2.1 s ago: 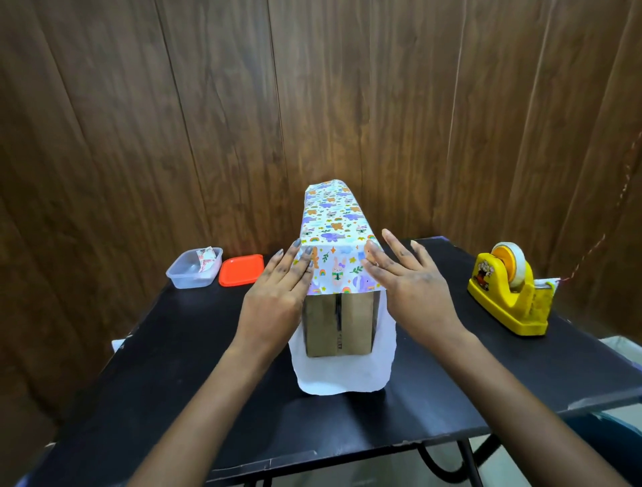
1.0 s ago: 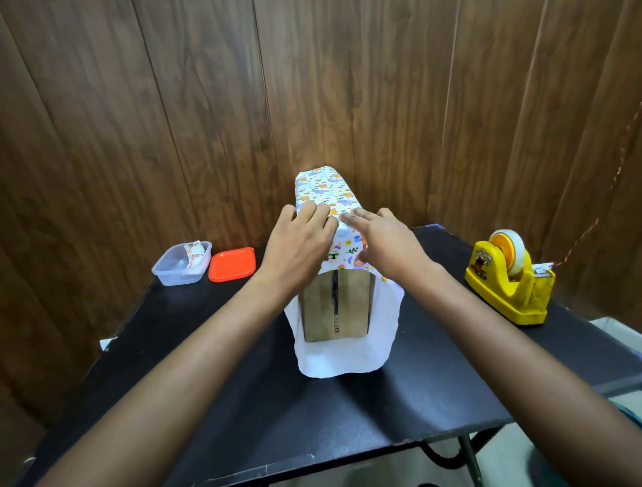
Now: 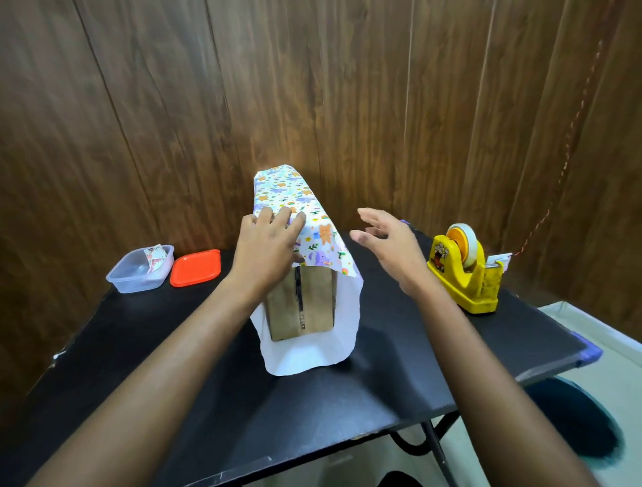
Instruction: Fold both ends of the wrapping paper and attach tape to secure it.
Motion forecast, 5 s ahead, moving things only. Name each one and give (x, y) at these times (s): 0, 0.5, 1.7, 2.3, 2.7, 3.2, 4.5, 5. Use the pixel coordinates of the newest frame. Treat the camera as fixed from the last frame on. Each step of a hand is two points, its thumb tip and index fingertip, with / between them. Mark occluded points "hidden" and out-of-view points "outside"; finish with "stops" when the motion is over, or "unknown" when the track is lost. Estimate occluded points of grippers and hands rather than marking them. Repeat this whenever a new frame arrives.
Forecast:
yellow tape dispenser: (464, 271) (465, 272) (389, 276) stops
left hand: (292, 275)/(290, 225) (290, 267)/(289, 220) stops
right hand: (351, 232)/(357, 209) (475, 250)/(492, 262) (395, 257)/(406, 253) (407, 269)/(409, 284) (410, 273)/(405, 283) (406, 273)/(407, 283) (300, 265)/(295, 277) (302, 262)/(299, 294)

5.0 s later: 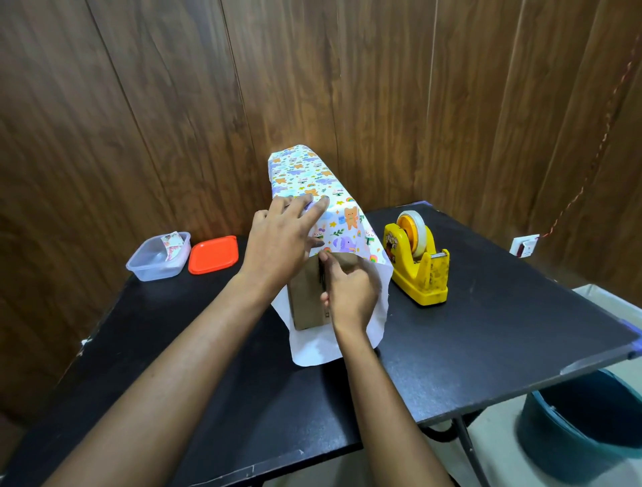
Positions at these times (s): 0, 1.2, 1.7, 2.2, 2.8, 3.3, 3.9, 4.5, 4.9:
left hand: (313, 248)/(318, 203) (417, 204)/(409, 209) (423, 215)/(417, 223) (400, 206)/(406, 206) (343, 225)/(369, 205) (344, 223)/(371, 200) (347, 223)/(373, 197) (286, 239)/(283, 191) (285, 238)/(282, 191)
right hand: (326, 248)/(324, 281) (416, 245)/(424, 245) (431, 253)/(437, 271) (436, 255)/(434, 268) (437, 256)/(433, 268) (441, 256)/(433, 270) (434, 269)/(429, 277) (309, 264)/(301, 269) (292, 257)/(295, 276)

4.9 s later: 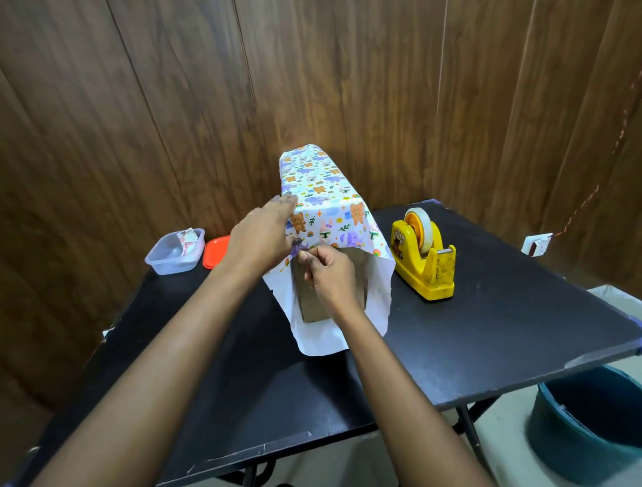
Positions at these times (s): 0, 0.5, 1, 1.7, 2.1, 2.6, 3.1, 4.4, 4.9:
cardboard box in patterned wrapping paper: (325, 239) (324, 239) (324, 239) (325, 239) (325, 239) (328, 240) (327, 240) (339, 237) (316, 250)
left hand: (295, 233)/(293, 188) (293, 231)/(292, 185) (292, 229)/(293, 184) (293, 230)/(292, 185) (293, 230)/(291, 186) (303, 227)/(297, 193) (321, 204)/(313, 190) (321, 312)/(330, 300) (314, 334)/(347, 332)
right hand: (302, 251)/(304, 269) (297, 251)/(295, 264) (308, 242)/(308, 253) (302, 259)/(312, 293) (307, 282)/(317, 300) (377, 199)/(378, 219) (370, 242)/(347, 255) (312, 168)/(320, 173) (268, 223)/(280, 224)

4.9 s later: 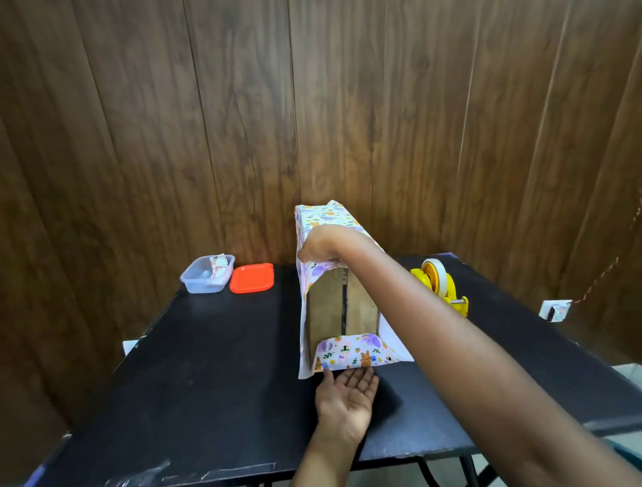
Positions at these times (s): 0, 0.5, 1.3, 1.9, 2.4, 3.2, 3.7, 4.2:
left hand: (329, 365)/(360, 368) (269, 311)/(286, 314) (321, 269)/(321, 241) (313, 266)/(325, 240) (320, 266)/(330, 240) (319, 285)/(324, 239) (304, 293)/(338, 241) (307, 288)/(352, 262)
right hand: (303, 257)/(312, 259) (385, 235)/(379, 243) (347, 278)/(355, 245) (335, 280)/(324, 236) (322, 236)/(320, 230) (354, 295)/(339, 235) (355, 298)/(347, 242) (359, 293)/(361, 233)

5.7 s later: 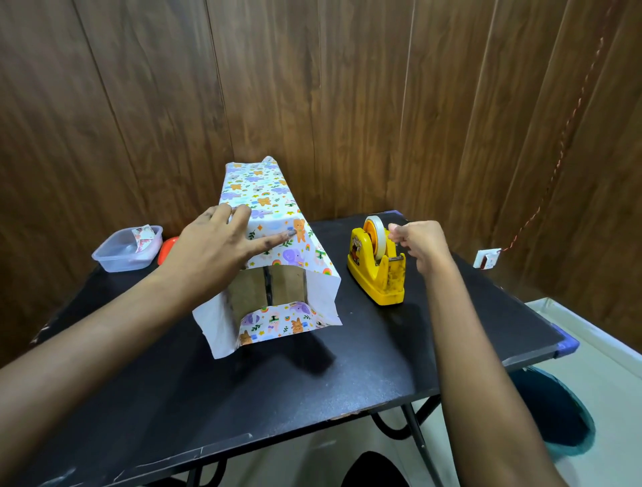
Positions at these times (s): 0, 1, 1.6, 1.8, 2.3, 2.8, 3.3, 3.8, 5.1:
right hand: (389, 231)/(389, 237) (393, 258)/(395, 267) (400, 253)/(395, 269) (396, 262)/(393, 271) (394, 260)/(396, 273) (395, 269)/(391, 273) (399, 257)/(391, 272) (359, 235)/(350, 235) (284, 252)/(276, 271)

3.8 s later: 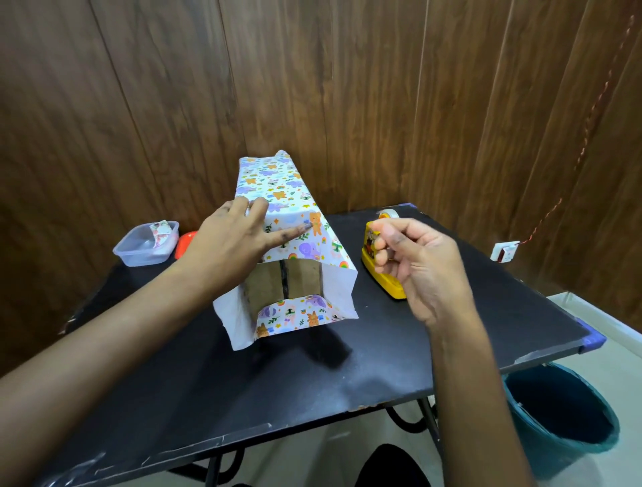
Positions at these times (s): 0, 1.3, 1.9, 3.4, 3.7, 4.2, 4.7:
left hand: (246, 249)/(296, 216) (252, 249)/(294, 219) (251, 248)/(297, 216) (239, 256)/(295, 200) (241, 257)/(295, 201) (242, 263)/(289, 196) (244, 265)/(289, 197)
right hand: (376, 228)/(367, 228) (298, 246)/(291, 264) (288, 272)/(292, 294) (410, 242)/(408, 245) (403, 249)/(408, 263) (407, 253)/(412, 259) (410, 254)/(404, 266)

